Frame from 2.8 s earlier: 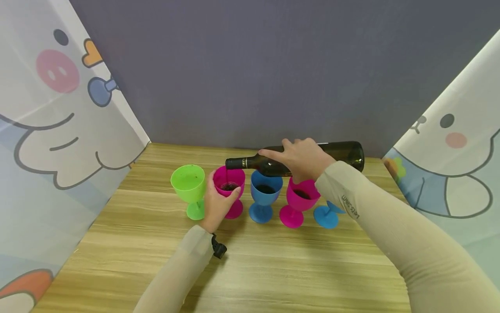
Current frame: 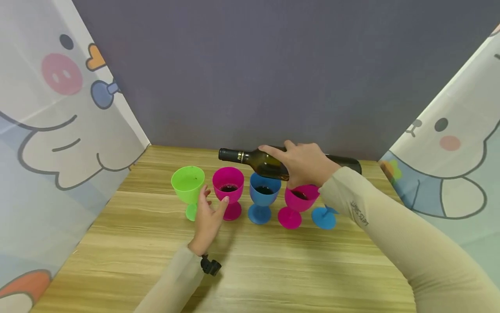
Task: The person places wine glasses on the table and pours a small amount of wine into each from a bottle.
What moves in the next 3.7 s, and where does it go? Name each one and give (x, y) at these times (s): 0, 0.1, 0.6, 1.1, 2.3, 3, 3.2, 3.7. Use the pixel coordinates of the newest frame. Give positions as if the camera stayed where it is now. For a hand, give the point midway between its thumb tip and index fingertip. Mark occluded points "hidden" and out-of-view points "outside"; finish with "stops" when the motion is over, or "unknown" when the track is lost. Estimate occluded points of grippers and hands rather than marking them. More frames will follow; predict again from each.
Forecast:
dark green wine bottle: (292, 164) (292, 165) (287, 167) (282, 168) (255, 173) (243, 168) (244, 164) (249, 160)
left hand: (213, 193) (211, 195) (199, 203) (165, 193) (146, 180) (164, 176) (170, 177) (172, 179)
right hand: (273, 168) (274, 168) (269, 169) (266, 167) (242, 173) (228, 173) (227, 171) (234, 163)

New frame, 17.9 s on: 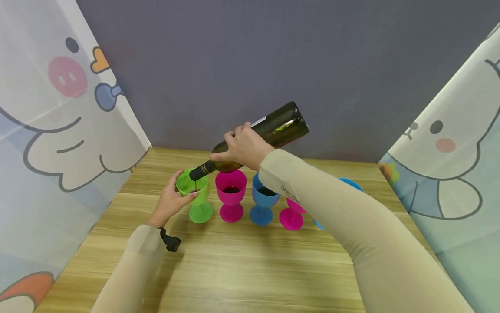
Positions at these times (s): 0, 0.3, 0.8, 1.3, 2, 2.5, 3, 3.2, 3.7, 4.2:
dark green wine bottle: (251, 145) (248, 144) (245, 142) (244, 142) (241, 137) (241, 139) (242, 147) (243, 148) (244, 149) (254, 145)
right hand: (228, 159) (225, 157) (223, 160) (220, 161) (218, 159) (218, 160) (220, 157) (222, 154) (229, 153) (243, 144)

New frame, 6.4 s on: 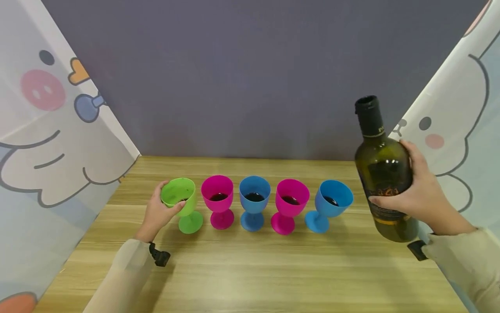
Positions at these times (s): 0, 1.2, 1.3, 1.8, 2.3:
dark green wine bottle: (385, 174) (391, 200) stops
right hand: (394, 171) (403, 200) (399, 201) stops

